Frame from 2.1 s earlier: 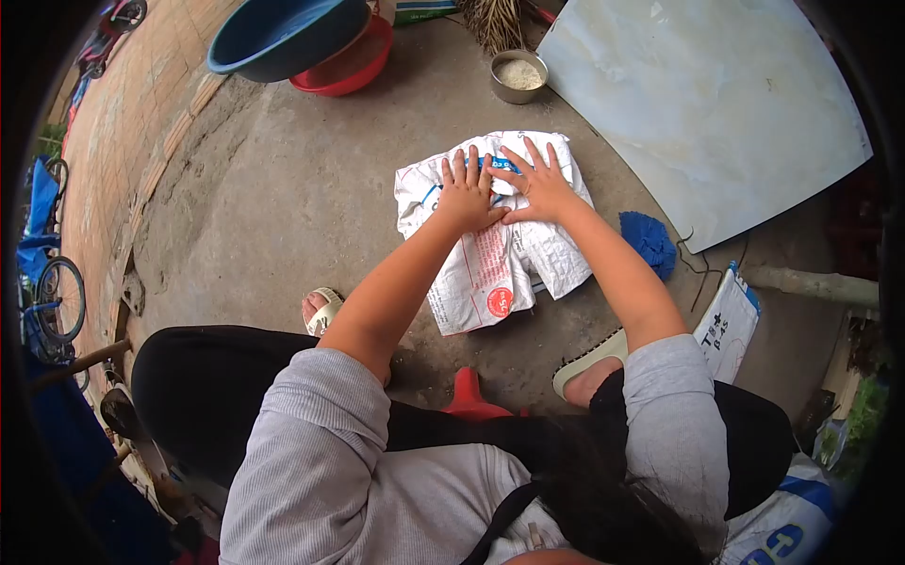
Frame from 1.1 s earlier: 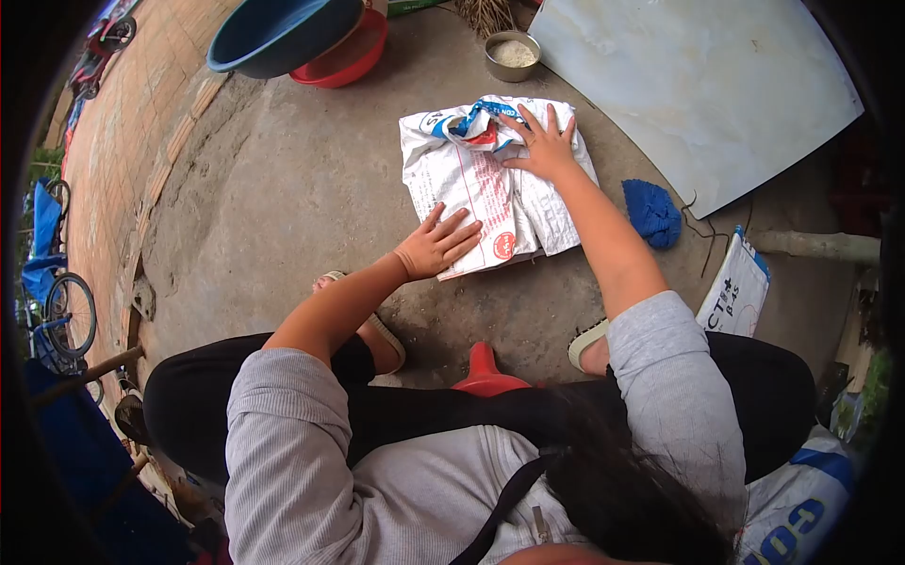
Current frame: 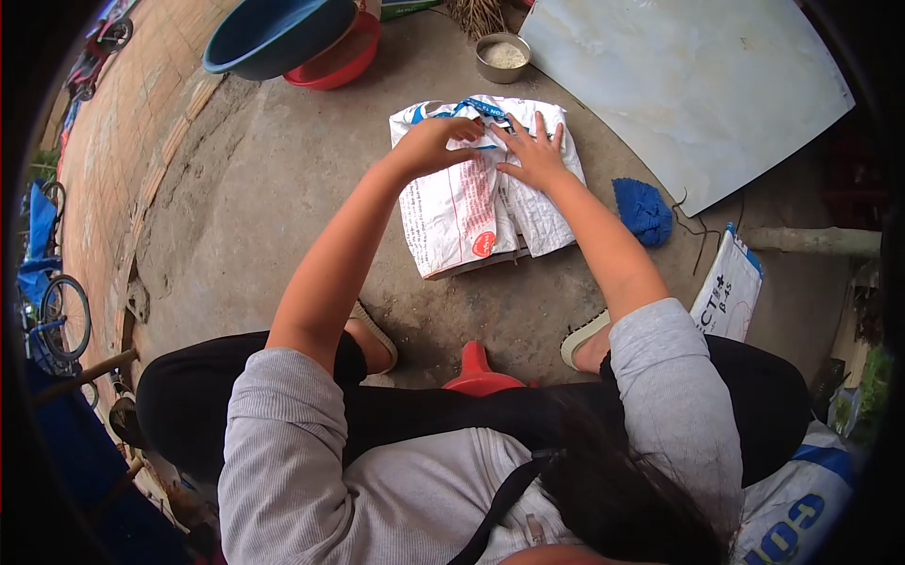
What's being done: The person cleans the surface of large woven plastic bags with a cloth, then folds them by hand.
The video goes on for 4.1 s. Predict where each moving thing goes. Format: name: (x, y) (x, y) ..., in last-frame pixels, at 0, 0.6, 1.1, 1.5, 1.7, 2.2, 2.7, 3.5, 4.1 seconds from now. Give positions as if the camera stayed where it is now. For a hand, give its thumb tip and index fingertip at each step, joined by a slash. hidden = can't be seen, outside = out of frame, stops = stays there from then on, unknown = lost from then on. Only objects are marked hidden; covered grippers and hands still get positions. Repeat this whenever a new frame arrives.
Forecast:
left hand: (477, 163)/(483, 127) (510, 199)/(501, 136) unknown
right hand: (496, 167)/(491, 126) (557, 236)/(528, 192) (575, 221)/(547, 206) (601, 243)/(567, 228) (594, 228)/(568, 226) (581, 220)/(559, 213) (558, 184)/(558, 172) (500, 221)/(499, 171) (496, 228)/(500, 174)

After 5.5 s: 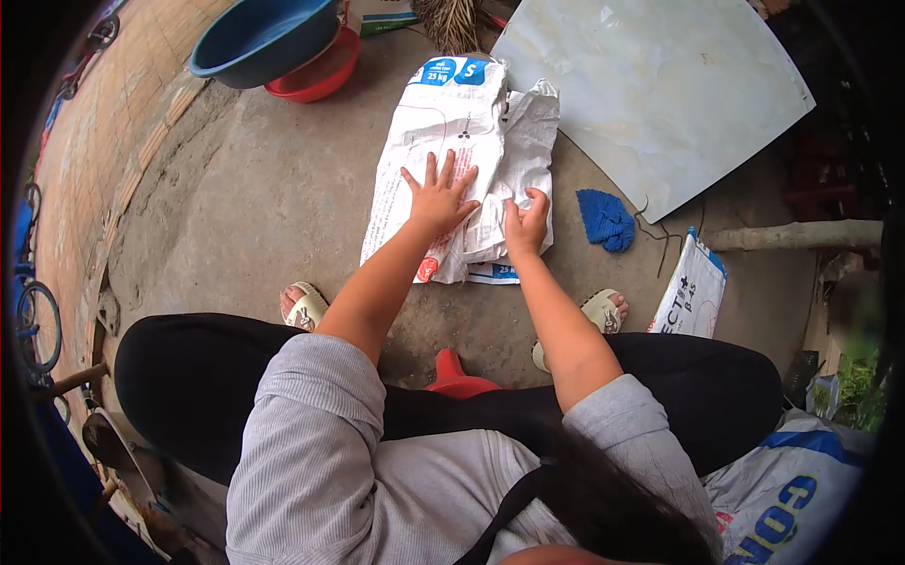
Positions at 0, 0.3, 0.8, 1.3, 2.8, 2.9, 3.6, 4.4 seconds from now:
white woven sack with blue S label: (464, 172) (466, 172) (486, 169) (490, 169) (476, 192) stops
white Richmade woven sack: (692, 290) (692, 290) (692, 290) (700, 299) (589, 156) (616, 127) (521, 154) (613, 138)
left hand: (477, 204)/(475, 169) (497, 210)/(494, 174) (505, 213)/(512, 185) (502, 213)/(512, 185) (483, 23)/(414, 8) (459, 40)/(411, 48) outside (481, 144)/(456, 114)
right hand: (509, 201)/(527, 191) (506, 212)/(512, 187) (659, 240)/(677, 239) (669, 304)/(674, 306) outside outside (513, 98)/outside (687, 77)/(679, 24)

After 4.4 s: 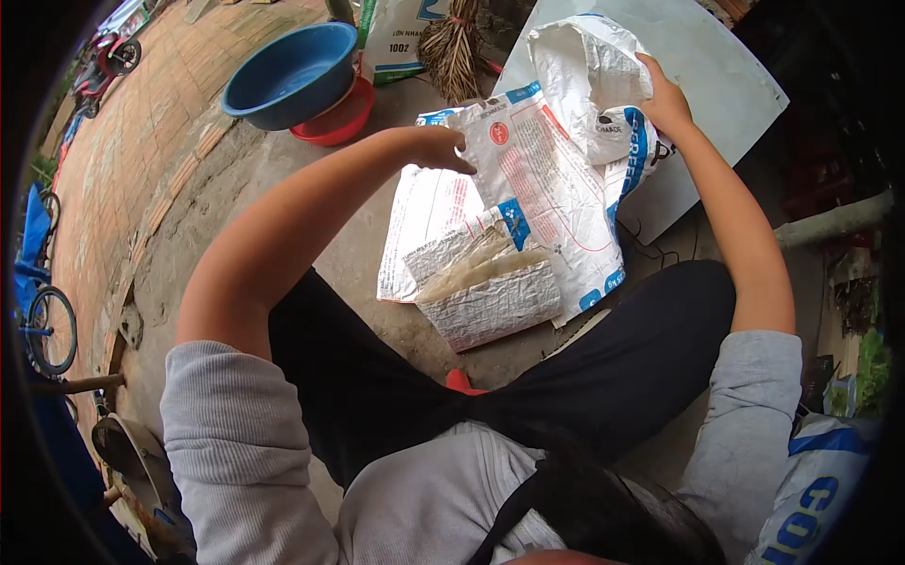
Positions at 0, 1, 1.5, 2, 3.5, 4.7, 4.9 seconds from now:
white Richmade woven sack: (573, 162) (571, 152) (563, 141) (516, 92) (631, 95) (489, 200) (481, 207)
small folded white sack: (484, 282) (451, 229) (310, 169) (298, 213) stops
left hand: (475, 179)/(456, 156) (456, 200)/(456, 174) (282, 161)/(279, 169) (434, 124)/(430, 133) (560, 225)/(555, 212) (485, 241)/(472, 184) (476, 237)/(454, 189)
right hand: (650, 102)/(638, 54) (612, 103)/(576, 61) (603, 99)/(570, 55) (562, 41)/(554, 1) (698, 74)/(684, 61) (505, 228)/(529, 193) (498, 211)/(515, 192)

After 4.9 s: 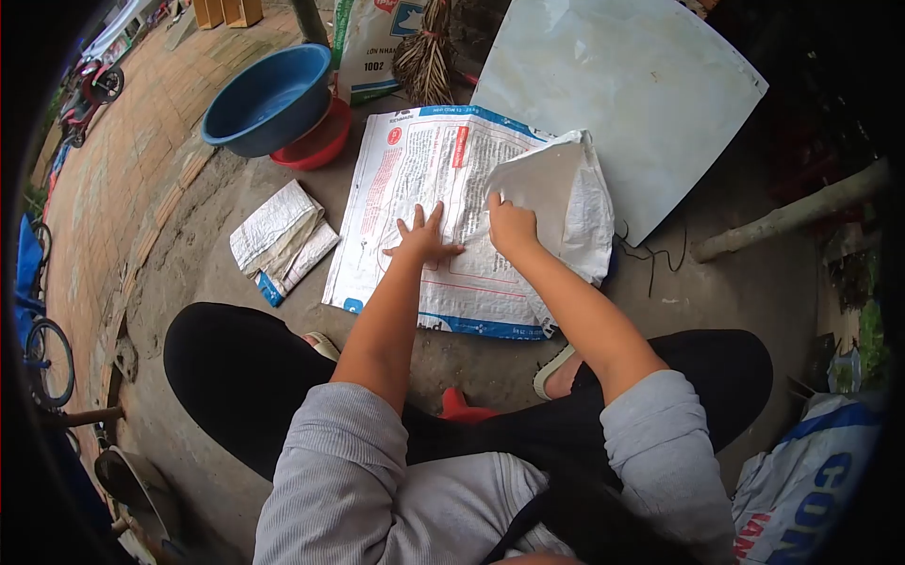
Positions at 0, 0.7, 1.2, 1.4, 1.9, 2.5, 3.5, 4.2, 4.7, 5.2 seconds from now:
white Richmade woven sack: (467, 223) (480, 221) (491, 225) (493, 232) (488, 226) (474, 228) (483, 224) stops
blue cloth: (603, 252) (603, 252) (620, 249) (627, 249) (642, 247) (440, 180) (564, 205) (525, 183) (599, 203) (567, 218)
left hand: (464, 254)/(438, 206) (441, 212)/(425, 161) (471, 239)/(454, 181) (471, 237)/(458, 184) (476, 237)/(457, 185) (448, 227)/(439, 212) (471, 226)/(446, 194) unknown
right hand: (485, 226)/(500, 205) (580, 214)/(578, 216) (595, 172)/(595, 177) (652, 266)/(653, 268) (632, 241)/(630, 248) (452, 244)/(436, 211) (583, 210)/(579, 191) (502, 200)/(493, 183) (589, 205)/(600, 189) (557, 226)/(555, 210)

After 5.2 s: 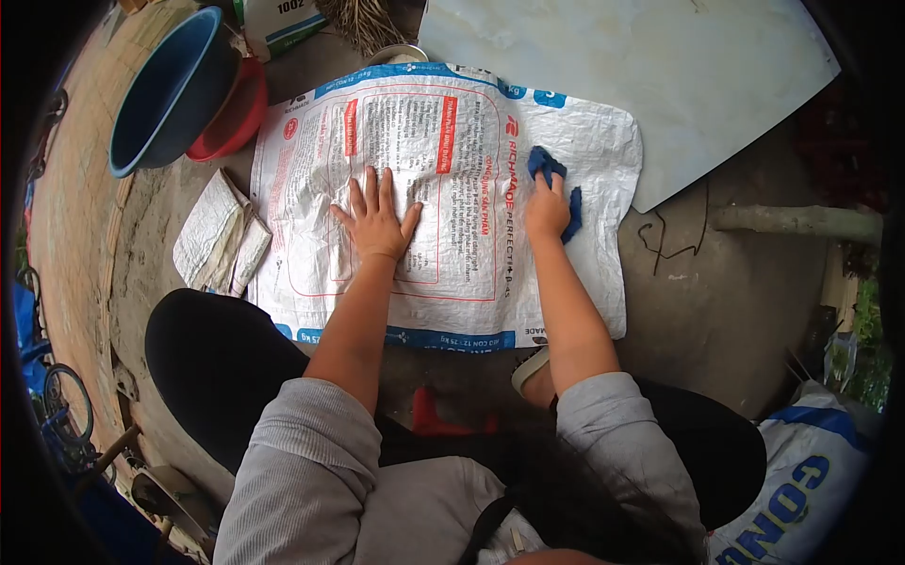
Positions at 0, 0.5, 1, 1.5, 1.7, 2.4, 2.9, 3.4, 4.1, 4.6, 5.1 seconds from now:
white Richmade woven sack: (441, 206) (443, 209) (444, 209) (445, 209) (442, 210) (372, 238) (360, 233) (381, 216) (386, 202) (390, 205) (398, 203)
blue cloth: (553, 186) (455, 161) (604, 202) (401, 184) (433, 166) (357, 128) (207, 215) (372, 184) (293, 128) (277, 153) (413, 115)
right hand: (540, 192)/(538, 169) (428, 180)/(414, 154) (598, 206)/(598, 185) (377, 208)/(357, 193) (428, 183)/(408, 164) (364, 127)/(364, 99) (369, 184)/(373, 144) (395, 191)/(396, 158) (389, 189)/(396, 153) (391, 188)/(398, 156) (398, 190)/(409, 158)

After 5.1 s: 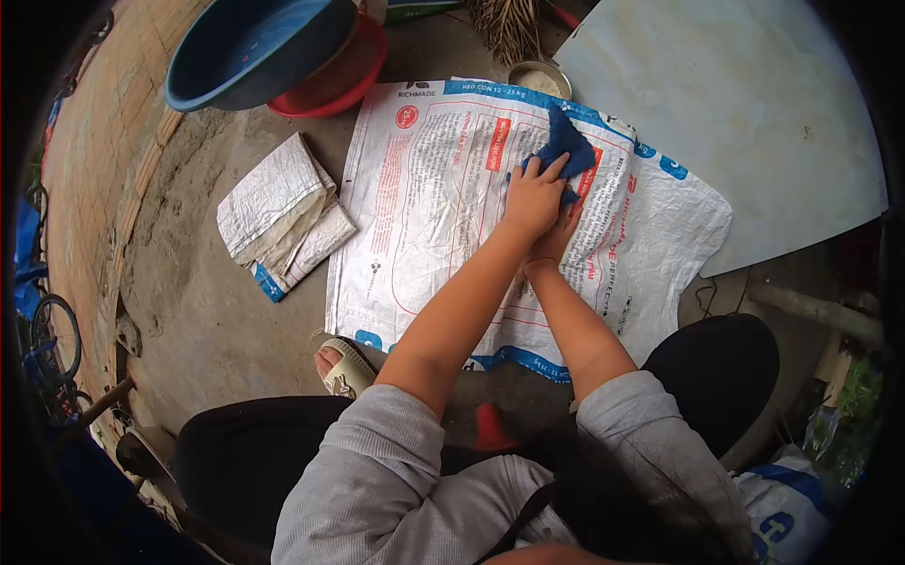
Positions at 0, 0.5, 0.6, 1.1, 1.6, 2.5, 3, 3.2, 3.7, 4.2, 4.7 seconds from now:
white Richmade woven sack: (516, 226) (513, 224) (512, 225) (507, 232) (497, 237) (501, 240) (505, 248) (505, 250) (517, 255) (534, 256) (534, 256)
blue cloth: (563, 148) (359, 138) (363, 141) (453, 137) (332, 194) (447, 226) (337, 246) (329, 240) (484, 231) (394, 233) (643, 215)
left hand: (545, 191)/(559, 171) (364, 176)/(364, 148) (373, 168)/(369, 139) (446, 182)/(452, 156) (355, 225)/(341, 184) (450, 277)/(451, 251) (346, 286)/(340, 255) (345, 261)/(326, 234) (450, 263)/(458, 242) (399, 241)/(366, 209) (552, 193)/(531, 146)

